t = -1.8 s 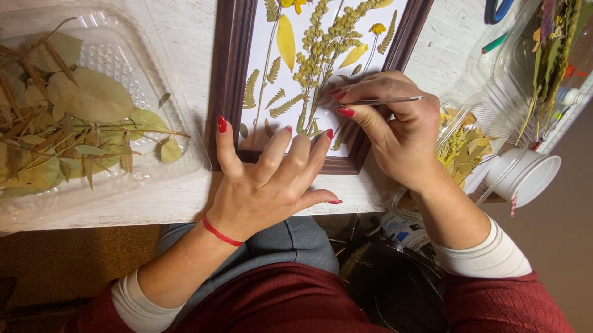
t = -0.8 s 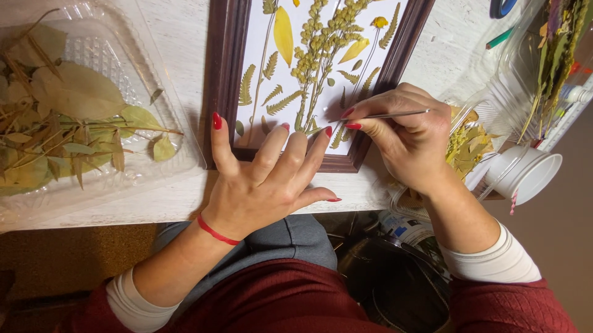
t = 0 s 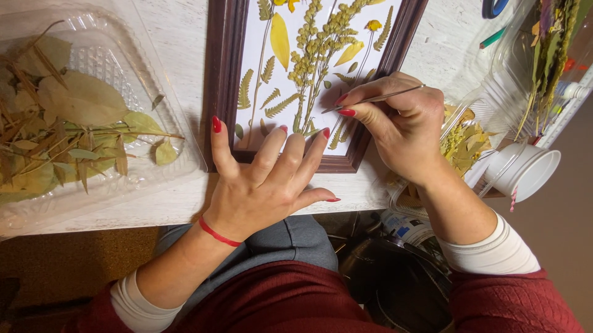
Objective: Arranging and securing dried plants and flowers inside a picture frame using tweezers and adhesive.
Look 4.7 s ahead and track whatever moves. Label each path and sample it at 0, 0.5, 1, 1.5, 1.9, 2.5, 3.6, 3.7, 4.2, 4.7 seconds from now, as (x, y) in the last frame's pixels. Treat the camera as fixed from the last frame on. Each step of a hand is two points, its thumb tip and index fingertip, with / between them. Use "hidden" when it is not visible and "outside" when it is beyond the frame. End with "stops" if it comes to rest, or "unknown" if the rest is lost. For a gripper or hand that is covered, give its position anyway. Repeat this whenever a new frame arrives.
metal tweezers: (375, 99) (479, 70) (462, 61) (445, 57) (438, 53) (365, 57) (317, 65) stops
small dried fern frond: hidden hidden (393, 100) (393, 100) (390, 100) (341, 118) (320, 116) stops
left hand: (331, 204)/(317, 136) (328, 201)/(319, 142) (331, 199)/(318, 140) (329, 201)/(318, 141) (329, 200)/(317, 141) (329, 203)/(311, 150) (316, 206)/(313, 138) (317, 207)/(312, 137) (317, 205)/(312, 135) (326, 202)/(313, 134)
right hand: (343, 105)/(347, 101) (440, 77)/(440, 75) (446, 69)/(461, 68) (439, 70)/(450, 66) (426, 66)/(438, 63) (355, 82)/(382, 79) (322, 93)/(334, 76) (321, 93)/(333, 77) (319, 95)/(332, 76) (317, 94)/(328, 76)

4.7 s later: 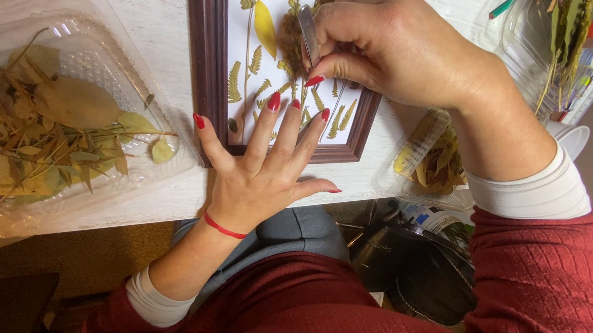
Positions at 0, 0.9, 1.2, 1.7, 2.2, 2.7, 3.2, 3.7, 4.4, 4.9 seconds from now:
metal tweezers: (310, 44) (393, 156) (347, 150) (331, 146) (339, 144) (340, 141) (337, 131) (345, 138) (354, 142) (337, 132)
left hand: (332, 191)/(315, 122) (324, 208)/(309, 151) (310, 214)/(292, 177) (313, 213)/(291, 171) (316, 209)/(290, 166) stops
right hand: (314, 78)/(325, 58) (372, 155)/(373, 145) (332, 155)/(352, 161) (326, 155)/(334, 140) (327, 156)/(329, 111) (326, 153)/(325, 110) (326, 143)/(322, 100) (332, 151)/(337, 140) (339, 155)/(336, 121) (326, 145)/(324, 98)

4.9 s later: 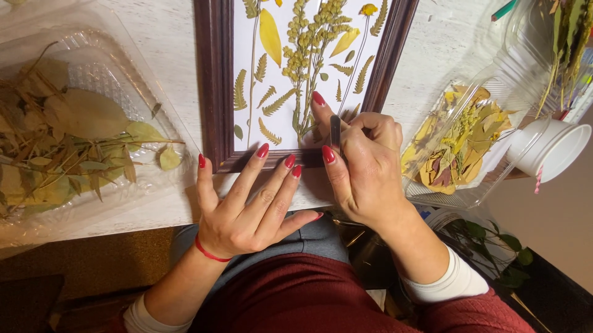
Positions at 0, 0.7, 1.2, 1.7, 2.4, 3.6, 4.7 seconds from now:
metal tweezers: (335, 136) (338, 134) (421, 155) (398, 214) outside (479, 70) hidden
left hand: (316, 211)/(291, 168) (315, 210)/(292, 168) (317, 217)/(293, 175) (322, 228)/(310, 177) outside outside (263, 92)/outside
right hand: (325, 150)/(322, 103) (326, 150)/(324, 112) (406, 152)/(397, 158) (366, 191)/(373, 185) outside (385, 83)/(459, 17) (400, 14)/outside

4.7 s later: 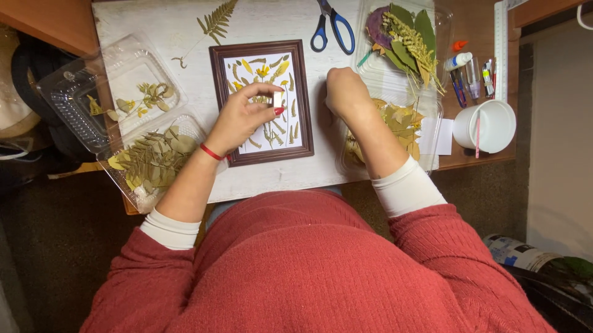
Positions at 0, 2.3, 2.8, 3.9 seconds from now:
small roll of white tape: (277, 100) (204, 126) (239, 120) (278, 141)
blue and black scissors: (329, 17) (348, 42) (347, 117) (333, 133)
left hand: (276, 112)/(279, 91) (213, 138)/(206, 115) (244, 133)/(244, 106) (282, 152)/(286, 130)
right hand: (337, 94)/(336, 87) (348, 28)/(352, 23) (349, 147)/(351, 108) (349, 155)/(341, 120)

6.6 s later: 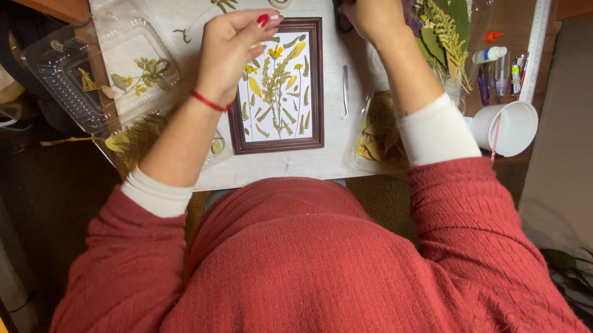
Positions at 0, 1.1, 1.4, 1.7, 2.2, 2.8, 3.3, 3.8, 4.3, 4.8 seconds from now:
small piece of tape: (275, 16) (269, 76) (266, 79) (265, 79) (260, 80) (258, 81) (257, 80) (276, 103) (295, 127) (293, 127)
left hand: (264, 20)/(276, 13) (260, 91)/(265, 69) (258, 93)/(262, 71) (257, 94)/(259, 75) (252, 94)/(254, 72) (249, 92)/(251, 71) (245, 89)/(253, 74) (255, 108)/(261, 92) (289, 136)/(296, 114) (288, 136)/(289, 121)

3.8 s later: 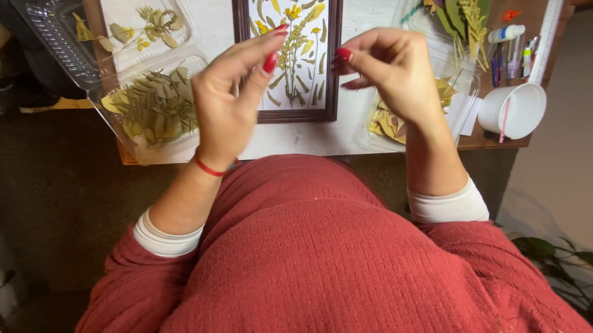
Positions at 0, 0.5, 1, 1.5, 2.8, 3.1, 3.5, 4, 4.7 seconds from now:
small piece of tape: (294, 53) (316, 80) (315, 80) (311, 76) (314, 66) (314, 66) (312, 65) stops
left hand: (269, 60)/(276, 42) (310, 89)/(320, 63) (310, 89)/(312, 71) (303, 84)/(308, 75) (307, 75)/(311, 60) stops
right hand: (351, 51)/(349, 48) (339, 78)/(336, 23) (332, 83)/(339, 41) (329, 81)/(351, 58) (331, 69)/(341, 17) (331, 73)/(335, 21) (330, 71)/(336, 15) stops

